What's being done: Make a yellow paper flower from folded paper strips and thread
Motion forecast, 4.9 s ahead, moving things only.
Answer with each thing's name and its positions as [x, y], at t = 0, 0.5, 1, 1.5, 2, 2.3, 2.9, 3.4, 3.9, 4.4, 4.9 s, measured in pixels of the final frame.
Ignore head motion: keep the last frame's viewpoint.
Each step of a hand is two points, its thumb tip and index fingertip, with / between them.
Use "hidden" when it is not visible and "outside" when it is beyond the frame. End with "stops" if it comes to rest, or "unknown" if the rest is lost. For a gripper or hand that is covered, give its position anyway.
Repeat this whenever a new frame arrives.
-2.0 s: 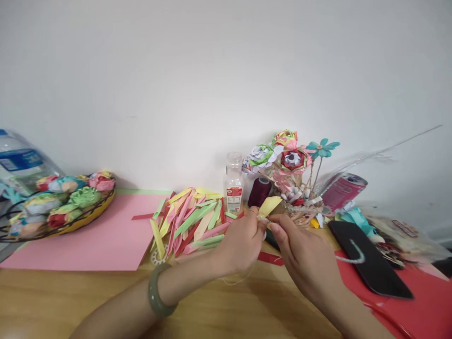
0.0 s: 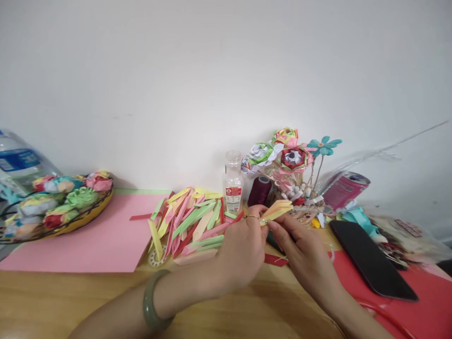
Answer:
yellow folded paper flower: [273, 213] [273, 218] [273, 217] [272, 218] [270, 212] [274, 217] [307, 280] [289, 240] [276, 212] [277, 212] [279, 214]
silver wire strip: hidden hidden hidden hidden [363, 258] [376, 263] [405, 275] [437, 288] [376, 312] [338, 308] [300, 303]
left hand: [264, 223]/[265, 210] [271, 213]/[273, 224] [271, 214]/[265, 226] [271, 215]/[266, 228] [270, 209]/[260, 221] [273, 211]/[262, 221] [297, 265]/[283, 270] [282, 230]/[274, 242] [268, 215]/[266, 227] [270, 212]/[265, 226] [274, 213]/[265, 225]
right hand: [271, 223]/[270, 236] [276, 219]/[277, 237] [274, 223]/[276, 237] [274, 225]/[278, 238] [277, 224]/[272, 232] [279, 231]/[274, 243] [294, 250]/[295, 268] [295, 237]/[288, 248] [277, 236]/[278, 236] [282, 231]/[279, 235] [280, 229]/[279, 237]

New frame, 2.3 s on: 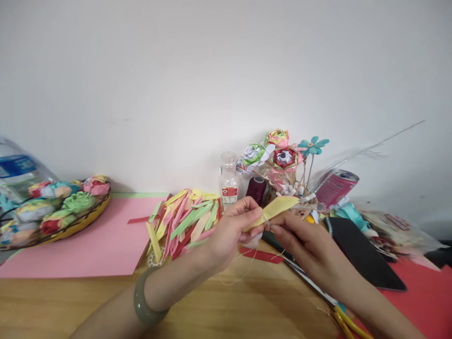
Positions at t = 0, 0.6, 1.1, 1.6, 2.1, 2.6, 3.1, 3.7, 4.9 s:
yellow folded paper flower: [267, 214] [298, 271] [281, 235] [269, 210] [269, 210] [271, 211] [276, 222] [276, 216] [266, 222]
silver wire strip: [360, 253] [386, 262] [412, 272] [358, 298] [324, 296] [289, 293] [307, 288] [331, 299] outside
left hand: [265, 208]/[255, 218] [289, 258]/[275, 264] [276, 226]/[269, 238] [262, 213]/[260, 224] [263, 210]/[259, 223] [266, 209]/[258, 222] [273, 220]/[276, 229] [283, 228]/[280, 240] [276, 225]/[269, 226]
right hand: [272, 228]/[268, 239] [286, 244]/[288, 262] [287, 233]/[281, 243] [271, 232]/[272, 232] [274, 227]/[273, 231] [272, 225]/[272, 233] [268, 232]/[279, 244] [277, 223]/[274, 232] [349, 273]/[346, 273]

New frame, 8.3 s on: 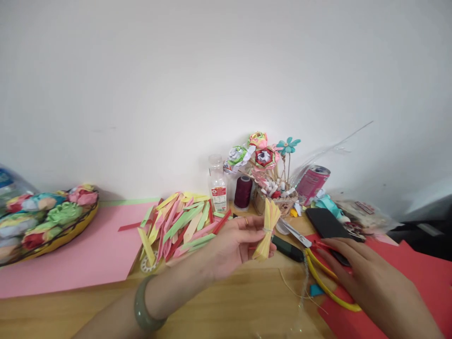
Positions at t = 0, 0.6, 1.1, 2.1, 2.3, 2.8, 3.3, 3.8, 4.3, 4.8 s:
yellow folded paper flower: [268, 230] [272, 225] [270, 221] [261, 228] [259, 225] [264, 232] [262, 238] [262, 241] [264, 238] [266, 247]
red and yellow scissors: [321, 259] [336, 258] stops
left hand: [268, 234]/[271, 224] [267, 234]/[274, 223] [261, 231]/[273, 226] [269, 243]/[256, 201] [266, 241]/[255, 199] [268, 250]/[267, 204] [262, 245]/[274, 223] [258, 242]/[257, 236] [250, 236]/[256, 236] [255, 239]/[261, 248]
right hand: [322, 254]/[319, 247] [268, 234]/[269, 246] [266, 227]/[259, 231] [258, 254]/[266, 212] [263, 241]/[268, 209] [271, 235]/[268, 231] [273, 239]/[267, 239] [272, 242]/[264, 243] [271, 238]/[265, 236] [277, 245]/[269, 252]

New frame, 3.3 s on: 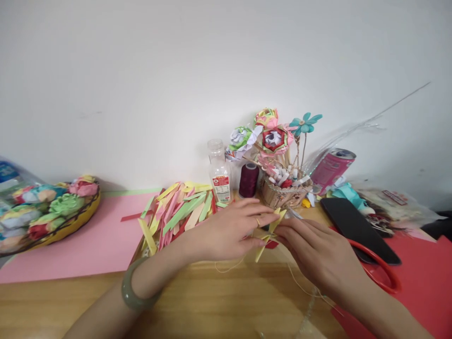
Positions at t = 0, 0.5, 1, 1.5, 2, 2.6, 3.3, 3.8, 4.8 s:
yellow folded paper flower: [269, 234] [268, 237] [271, 234] [274, 245] [271, 216] [270, 224] [269, 228] [262, 211] [260, 208]
left hand: [268, 243]/[284, 218] [264, 239]/[263, 231] [255, 231]/[262, 232] [261, 236]/[267, 245] [272, 227]/[270, 217] [266, 237]/[268, 226] [262, 233]/[264, 226] [248, 214]/[252, 214] [245, 210]/[251, 213]
right hand: [282, 236]/[275, 235] [281, 240]/[271, 239] [280, 235]/[273, 231] [287, 243]/[277, 251] [292, 221]/[289, 210] [281, 229]/[277, 214] [276, 228]/[278, 212] unknown

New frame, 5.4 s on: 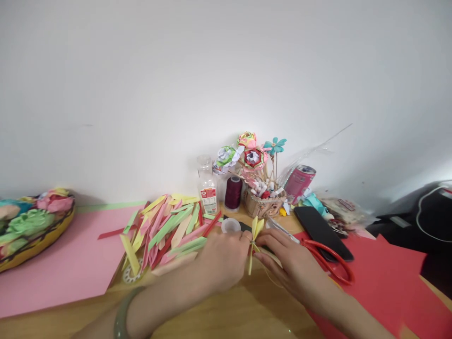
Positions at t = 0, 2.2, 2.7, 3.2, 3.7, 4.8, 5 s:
yellow folded paper flower: [254, 241] [230, 304] [231, 306] [233, 298] [232, 291] stops
left hand: [241, 249]/[246, 245] [220, 285]/[230, 258] [226, 291]/[230, 283] [236, 289]/[236, 276] [233, 283]/[228, 268] [236, 284]/[225, 277] [236, 284]/[225, 280]
right hand: [260, 251]/[256, 244] [247, 304]/[252, 320] [229, 276]/[235, 280] [229, 267]/[229, 272] [229, 272]/[223, 271] [229, 278]/[236, 274] [231, 279]/[236, 275]

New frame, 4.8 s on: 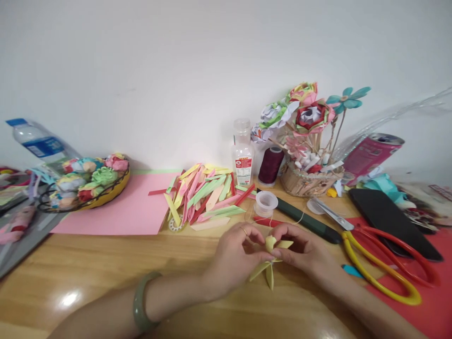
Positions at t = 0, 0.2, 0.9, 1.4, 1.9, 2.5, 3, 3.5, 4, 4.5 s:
yellow folded paper flower: [271, 256] [271, 257] [271, 256] [272, 263] [270, 266] [268, 258] [266, 260] [261, 257] [263, 251] [266, 242]
left hand: [274, 254]/[262, 246] [275, 254]/[263, 248] [272, 252]/[263, 247] [276, 258]/[263, 249] [281, 262]/[266, 249] [275, 253]/[263, 246] [271, 255]/[263, 247] [260, 246]/[264, 255] [265, 242]/[266, 228] [265, 243]/[264, 243]
right hand: [269, 247]/[274, 245] [270, 248]/[275, 246] [271, 246]/[275, 245] [268, 253]/[275, 254] [270, 258]/[277, 259] [268, 251]/[271, 251] [268, 255]/[273, 254] [273, 249]/[269, 251] [281, 256]/[268, 254] [276, 252]/[272, 242]

